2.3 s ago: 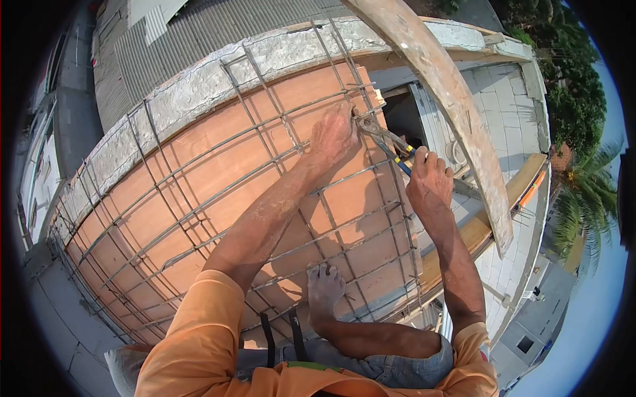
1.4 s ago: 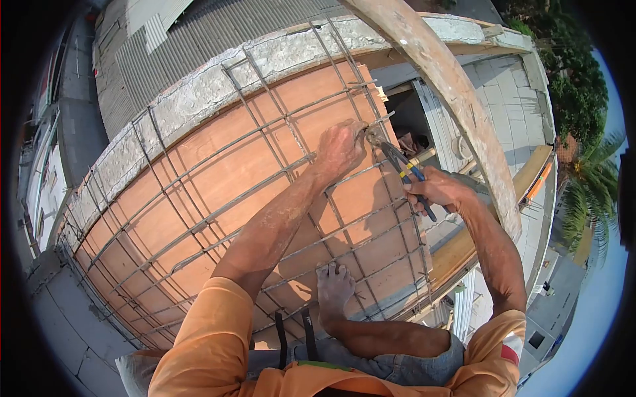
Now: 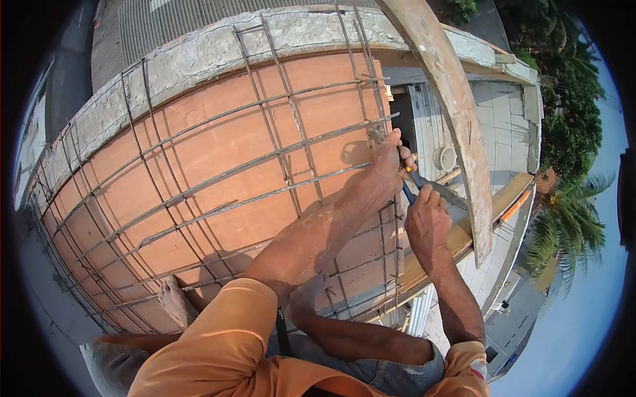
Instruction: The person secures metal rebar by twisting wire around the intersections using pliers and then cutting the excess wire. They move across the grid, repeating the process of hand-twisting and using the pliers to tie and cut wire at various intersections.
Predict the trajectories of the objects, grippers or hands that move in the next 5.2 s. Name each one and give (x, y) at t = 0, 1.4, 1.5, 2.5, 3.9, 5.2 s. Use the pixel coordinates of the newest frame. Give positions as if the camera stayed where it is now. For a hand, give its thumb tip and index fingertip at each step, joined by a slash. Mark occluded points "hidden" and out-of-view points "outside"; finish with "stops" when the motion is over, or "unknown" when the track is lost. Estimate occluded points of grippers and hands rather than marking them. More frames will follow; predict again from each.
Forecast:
blue-handled pliers with yellow bands: (405, 171) (399, 165) (400, 166) (405, 163) (408, 158) (404, 149)
left hand: (395, 127)/(397, 140) (394, 115)/(396, 128) (396, 117)/(398, 130) (395, 116)/(399, 132) (387, 114)/(398, 129) (398, 118)/(403, 126)
right hand: (417, 203)/(428, 186) (411, 201)/(423, 184) (409, 207)/(428, 172) (420, 188)/(419, 200) (424, 185)/(428, 192) (440, 148)/(441, 170)

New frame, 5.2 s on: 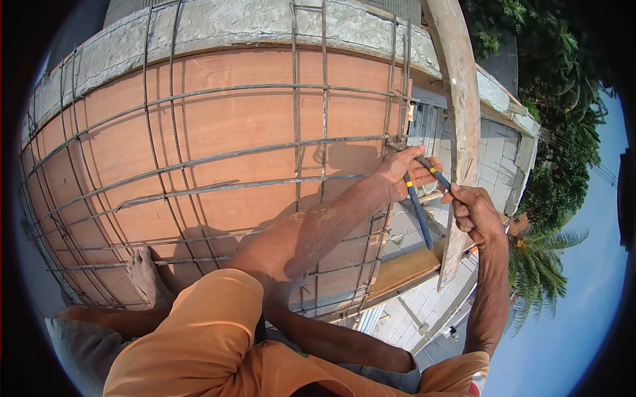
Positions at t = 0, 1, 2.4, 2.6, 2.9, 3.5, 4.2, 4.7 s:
blue-handled pliers with yellow bands: (419, 173) (410, 184) (412, 183) (413, 183) (413, 184) (416, 187) (411, 189) (410, 188)
left hand: (421, 143)/(422, 151) (416, 143)/(420, 157) (412, 143)/(417, 153) (412, 144)/(418, 154) (412, 140)/(411, 158) (413, 138)/(413, 154) (418, 139)/(419, 152) (417, 144)/(418, 155)
right hand: (455, 182)/(449, 202) (412, 137)/(412, 137) (421, 216)/(437, 189) (424, 216)/(438, 188) (422, 215)/(412, 206) (407, 223)/(427, 199) (408, 229)/(413, 207) (420, 213)/(408, 224)

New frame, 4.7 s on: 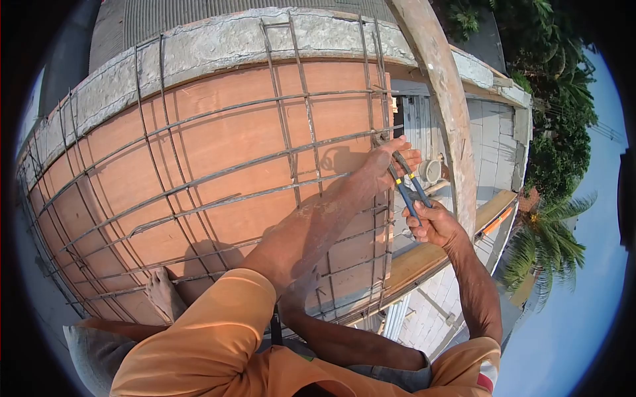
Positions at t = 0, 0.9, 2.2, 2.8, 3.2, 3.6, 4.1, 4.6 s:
blue-handled pliers with yellow bands: (402, 176) (404, 174) (245, 151) (238, 153) (219, 128) (245, 42) (219, 85) (184, 124)
thin piece of tie wire: hidden hidden hidden (170, 122) (153, 103) (123, 23) (67, 61) hidden
left hand: (402, 133)/(406, 143) (400, 138)/(398, 150) (220, 119)/(233, 130) (171, 109)/(180, 121) (150, 94)/(158, 100) unknown
right hand: (415, 198)/(406, 211) (412, 204)/(411, 211) (275, 198)/(270, 172) (267, 201)/(267, 175) (263, 202)/(253, 177) (280, 143)/(265, 119) (269, 178)/(259, 156) (244, 222)/(227, 202)

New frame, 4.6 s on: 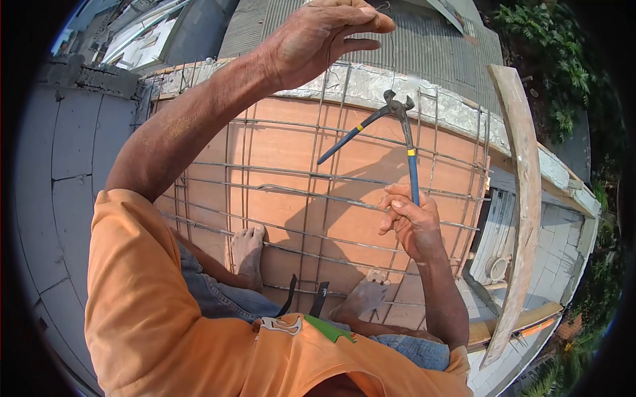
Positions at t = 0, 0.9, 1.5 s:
blue-handled pliers with yellow bands: (390, 131) (365, 196) (334, 216)
thin piece of tie wire: (388, 12) (184, 121) (236, 169)
left hand: (351, 14)/(371, 11) (176, 124)/(185, 123) (229, 172)/(236, 167)
right hand: (400, 198)/(389, 186) (396, 245)/(387, 241) (349, 226)/(360, 215)

